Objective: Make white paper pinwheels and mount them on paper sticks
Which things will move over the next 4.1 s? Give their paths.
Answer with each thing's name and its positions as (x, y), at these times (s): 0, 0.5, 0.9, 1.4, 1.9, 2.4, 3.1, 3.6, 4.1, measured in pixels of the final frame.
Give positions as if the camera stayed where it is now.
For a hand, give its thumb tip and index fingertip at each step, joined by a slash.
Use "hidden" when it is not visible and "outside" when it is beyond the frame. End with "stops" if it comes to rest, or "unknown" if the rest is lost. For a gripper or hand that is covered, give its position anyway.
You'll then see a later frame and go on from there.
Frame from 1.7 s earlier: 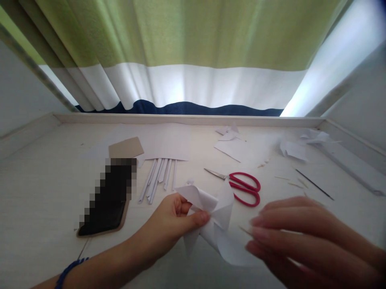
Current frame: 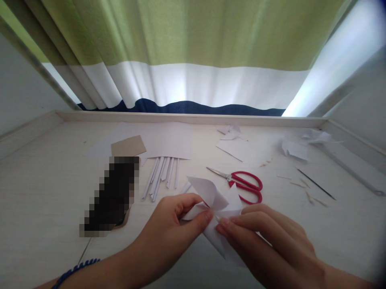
white paper pinwheel head: (213, 213) (210, 216) (209, 213) (209, 210) (209, 210) (208, 211) (204, 209) stops
short wooden toothpick pin: (217, 218) hidden hidden hidden hidden hidden (208, 211) (206, 212) hidden
left hand: (214, 214)/(219, 226) (210, 213)/(219, 214) (206, 212)/(211, 220) (206, 211)/(210, 220) (206, 212)/(211, 221) (209, 213)/(210, 221) (203, 209)/(212, 209) stops
right hand: (239, 237)/(224, 232) (217, 219)/(215, 225) (214, 219)/(213, 224) (213, 213)/(213, 220) (211, 215)/(215, 223) (210, 217)/(214, 223) (217, 215)/(213, 212) (215, 216)/(211, 216) (213, 216)/(212, 222)

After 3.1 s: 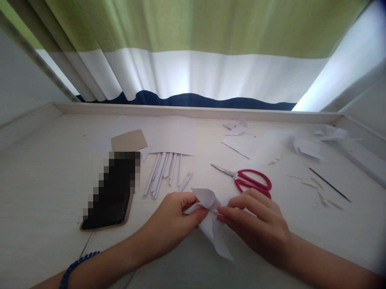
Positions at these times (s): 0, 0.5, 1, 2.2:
white paper pinwheel head: (210, 210) (210, 212) (210, 213) (227, 239)
left hand: (209, 210)/(219, 210) (210, 208)/(219, 208) (210, 209)/(221, 209) (215, 235)/(228, 228)
right hand: (225, 217)/(220, 214) (222, 218)/(218, 217) (219, 218)/(218, 223) (233, 234)/(238, 211)

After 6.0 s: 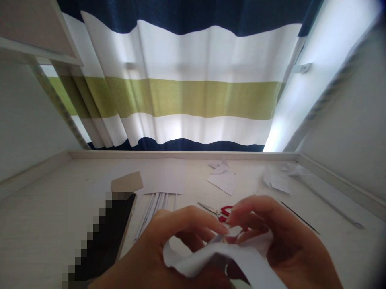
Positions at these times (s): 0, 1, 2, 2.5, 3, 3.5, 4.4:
white paper pinwheel head: (220, 253) (213, 217) (208, 216) (211, 200) (212, 199) (212, 201) (210, 220)
rolled white paper stick: hidden hidden (166, 262) (163, 253) hidden hidden (194, 279)
short wooden toothpick pin: (224, 238) (215, 222) (208, 218) (213, 204) (212, 205) hidden hidden
left hand: outside/(227, 243) (216, 225)/(212, 216) (206, 213)/(207, 220) (207, 210)/(212, 211) (208, 211)/(208, 212) (210, 214)/(208, 214) (192, 215)/(207, 207)
right hand: (228, 264)/(239, 225) (216, 212)/(218, 226) (211, 214)/(207, 219) (216, 199)/(209, 198) (214, 207)/(209, 196) (213, 206)/(210, 203) (209, 223)/(205, 221)

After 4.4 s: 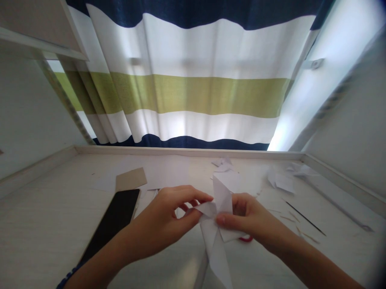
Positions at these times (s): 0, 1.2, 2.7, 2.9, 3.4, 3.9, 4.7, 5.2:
white paper pinwheel head: (217, 217) (216, 215) (216, 176) (216, 174) (223, 182) (225, 182) (233, 177) (230, 178)
rolled white paper stick: (201, 273) (195, 270) (183, 238) (184, 235) (175, 232) (175, 230) (198, 203) (191, 199)
short wooden toothpick pin: hidden hidden (216, 176) (216, 175) hidden hidden (234, 178) (230, 179)
left hand: (199, 211)/(214, 203) (201, 211)/(216, 199) (208, 205)/(208, 210) (209, 204)/(208, 208) (214, 205)/(209, 218) (211, 202)/(202, 220) (203, 204)/(207, 215) (196, 198)/(200, 211)
right hand: (215, 219)/(211, 217) (214, 220)/(212, 218) (231, 186)/(233, 181) (236, 174)/(233, 168) (223, 197)/(221, 189) (224, 200)/(221, 192) (249, 166)/(248, 150) (256, 165)/(250, 162)

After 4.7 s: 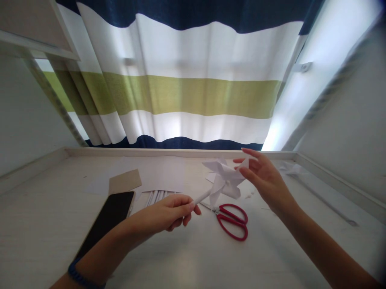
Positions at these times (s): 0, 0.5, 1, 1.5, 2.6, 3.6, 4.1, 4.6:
white paper pinwheel head: (226, 177) (223, 178) (211, 156) (214, 157) (216, 162) (218, 161) (194, 127) (196, 113)
rolled white paper stick: (192, 205) (184, 200) (173, 191) (177, 192) (181, 195) (182, 194) (178, 188) (217, 158)
short wooden toothpick pin: (227, 179) (223, 179) (211, 156) (214, 157) (217, 162) (218, 161) (194, 127) (197, 113)
left hand: (196, 206)/(200, 217) (189, 200)/(193, 212) (181, 185)/(190, 190) (185, 188)/(194, 189) (188, 190)/(198, 194) (189, 190)/(198, 194) (187, 170)/(195, 171) (219, 146)/(220, 150)
right hand: (241, 166)/(241, 151) (248, 165)/(243, 163) (235, 179)/(225, 171) (238, 188)/(230, 182) (250, 172)/(242, 151) (247, 178)/(235, 163) (228, 230)/(212, 222) (227, 188)/(222, 185)

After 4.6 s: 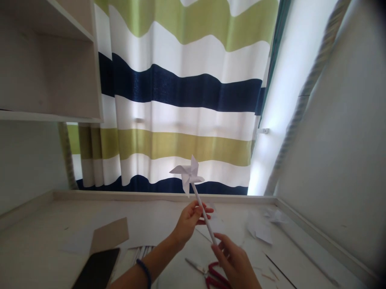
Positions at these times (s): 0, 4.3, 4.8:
white paper pinwheel head: (189, 174) hidden (279, 218)
rolled white paper stick: (204, 215) hidden (306, 251)
left hand: (205, 207)/(207, 208) (234, 233)/(236, 231) (235, 233)/(237, 232)

